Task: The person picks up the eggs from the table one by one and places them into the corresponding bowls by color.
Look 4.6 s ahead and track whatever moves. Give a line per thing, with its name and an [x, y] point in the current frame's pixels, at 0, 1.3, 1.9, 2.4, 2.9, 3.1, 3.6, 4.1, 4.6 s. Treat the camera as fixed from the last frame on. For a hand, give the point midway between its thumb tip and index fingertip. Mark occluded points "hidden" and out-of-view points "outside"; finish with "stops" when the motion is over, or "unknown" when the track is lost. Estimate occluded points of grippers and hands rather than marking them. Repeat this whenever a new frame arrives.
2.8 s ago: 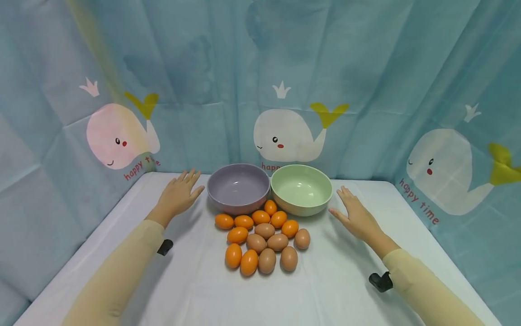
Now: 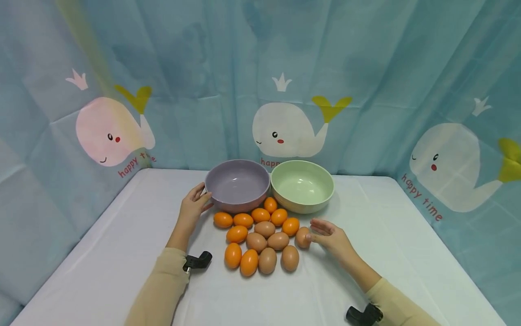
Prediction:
brown egg: [304, 237] [304, 238] [303, 224] [293, 209] [282, 199] [276, 195] [256, 187] [240, 186] [234, 188]
right hand: [305, 228] [300, 235] [299, 220] [289, 205] [277, 196] [271, 192] [250, 184] [233, 183] [226, 187]

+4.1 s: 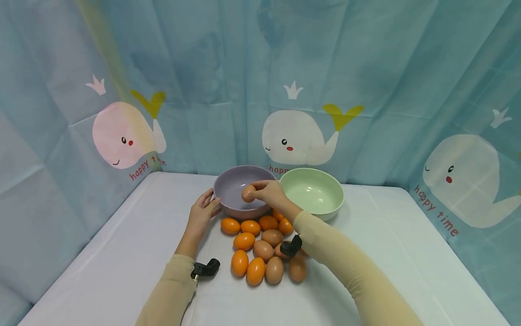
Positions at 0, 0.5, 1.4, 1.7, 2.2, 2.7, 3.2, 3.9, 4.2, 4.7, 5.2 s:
brown egg: [249, 193] [241, 193] [242, 199] [241, 200] [239, 201] [247, 202] stops
right hand: [242, 189] [234, 193] [233, 205] [233, 203] [233, 203] [234, 192] [256, 190] [294, 208] [302, 214] [312, 227] [311, 234]

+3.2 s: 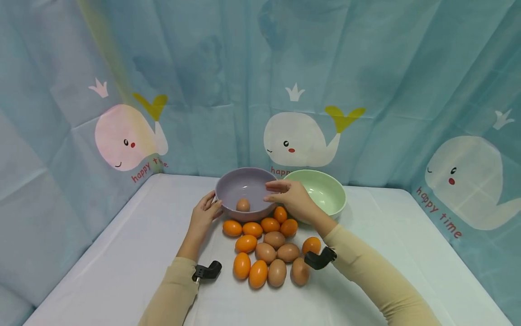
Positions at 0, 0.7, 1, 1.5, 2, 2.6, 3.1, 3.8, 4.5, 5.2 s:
orange egg: [312, 246] [312, 246] [312, 246] [312, 246] [312, 246] [311, 247] [311, 247] [312, 247] [309, 226] [307, 202]
right hand: [258, 192] [296, 210] [304, 217] [314, 229] [313, 237] [311, 242] [307, 245] [308, 244] [307, 221] [305, 199]

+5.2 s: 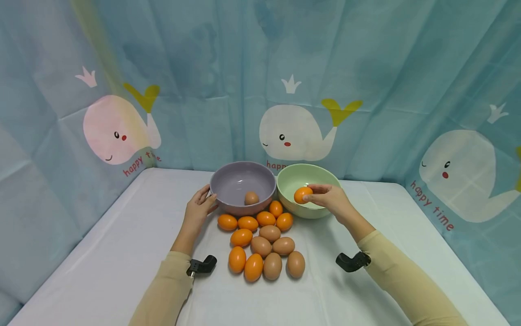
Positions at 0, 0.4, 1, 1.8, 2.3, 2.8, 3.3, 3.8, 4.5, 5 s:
right hand: [301, 192] [297, 187] [290, 188] [291, 193] [291, 190] [298, 194] [302, 215] [301, 229] [298, 245] [294, 256]

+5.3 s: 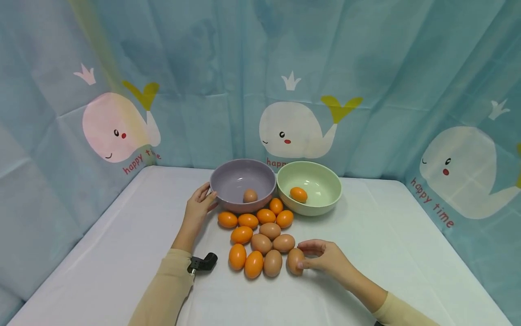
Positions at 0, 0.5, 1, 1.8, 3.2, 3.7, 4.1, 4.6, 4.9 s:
brown egg: [296, 262] [296, 261] [295, 248] [266, 197] [243, 181] [243, 184] [243, 188] stops
right hand: [292, 256] [291, 260] [291, 244] [260, 193] [236, 179] [236, 182] [236, 187] stops

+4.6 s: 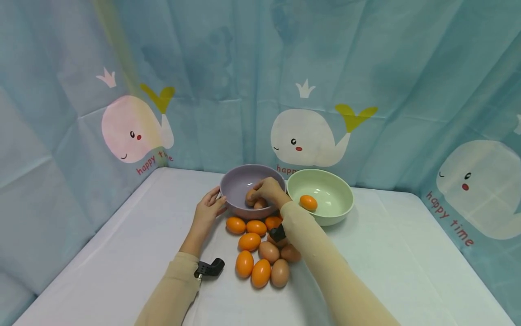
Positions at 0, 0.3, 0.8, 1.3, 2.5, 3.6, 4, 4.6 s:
brown egg: [291, 253] [291, 253] [291, 253] [291, 253] [291, 253] [292, 252] [292, 252] [284, 232]
right hand: [245, 195] [246, 195] [249, 186] [271, 205] [293, 240] [290, 250] [291, 249] [282, 227]

